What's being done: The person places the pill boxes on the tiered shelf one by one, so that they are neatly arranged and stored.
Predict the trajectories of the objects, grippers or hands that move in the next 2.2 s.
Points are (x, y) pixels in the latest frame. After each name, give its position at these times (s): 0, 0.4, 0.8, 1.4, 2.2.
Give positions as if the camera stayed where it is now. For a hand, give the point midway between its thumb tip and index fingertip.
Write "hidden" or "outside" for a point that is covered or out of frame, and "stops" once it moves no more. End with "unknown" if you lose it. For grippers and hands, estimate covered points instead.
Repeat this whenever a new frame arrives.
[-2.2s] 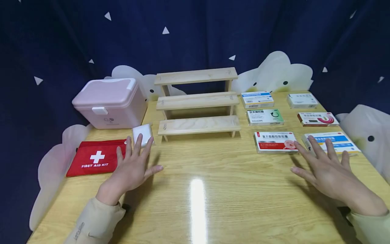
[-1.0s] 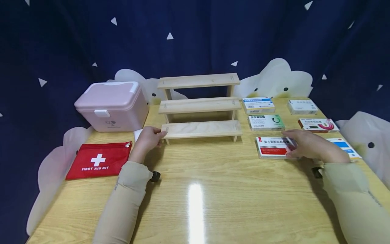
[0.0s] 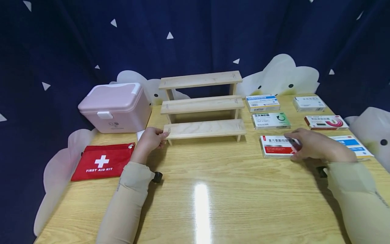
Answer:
red and white pill box: (281, 145) (280, 140) (274, 124) (244, 101) (208, 80)
right hand: (288, 147) (287, 142) (281, 127) (252, 102) (218, 80)

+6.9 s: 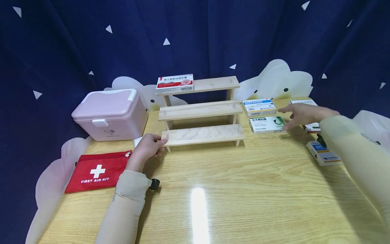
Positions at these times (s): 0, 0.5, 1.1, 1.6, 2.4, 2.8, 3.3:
green and white pill box: (268, 124) (268, 124) (267, 123) (267, 123) (268, 124) (273, 108) (262, 86)
right hand: (280, 120) (277, 124) (277, 124) (277, 125) (278, 123) (284, 109) (275, 85)

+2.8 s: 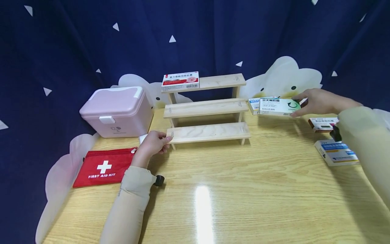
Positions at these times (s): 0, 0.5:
green and white pill box: (280, 106) (269, 84)
right hand: (291, 107) (282, 83)

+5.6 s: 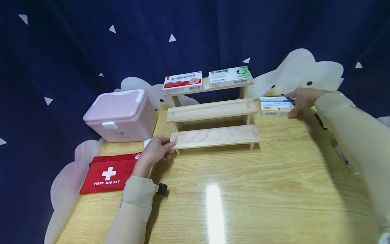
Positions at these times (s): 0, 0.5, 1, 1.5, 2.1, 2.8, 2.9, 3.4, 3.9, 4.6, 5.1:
blue and white pill box with yellow stripe: (278, 106) (281, 117) (293, 126) (293, 139) (253, 136) (197, 118) (192, 118) (184, 111) stops
right hand: (287, 106) (291, 117) (305, 127) (307, 141) (267, 137) (209, 115) (205, 115) (195, 110) stops

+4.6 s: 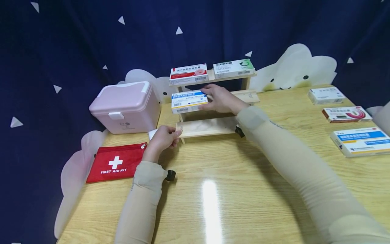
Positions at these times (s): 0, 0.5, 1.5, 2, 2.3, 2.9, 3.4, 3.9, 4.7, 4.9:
blue and white pill box with yellow stripe: (363, 141) (363, 141) (363, 141) (363, 141) (376, 142) (368, 142) (364, 142) (364, 143) (333, 126) (321, 122)
right hand: (202, 98) (201, 99) (305, 107) (368, 124) (381, 135) (374, 140) (375, 142) (372, 146) (343, 131) (331, 125)

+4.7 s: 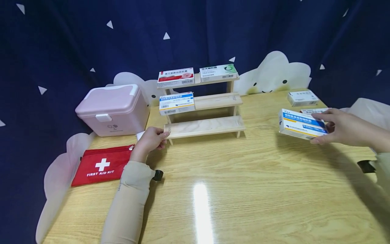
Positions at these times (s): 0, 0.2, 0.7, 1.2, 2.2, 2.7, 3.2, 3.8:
blue and white pill box with yellow stripe: (303, 125) (294, 121) (264, 106) (240, 101) (221, 98) stops
right hand: (314, 129) (304, 124) (272, 109) (249, 102) (228, 98) (228, 97) (229, 97) (288, 90)

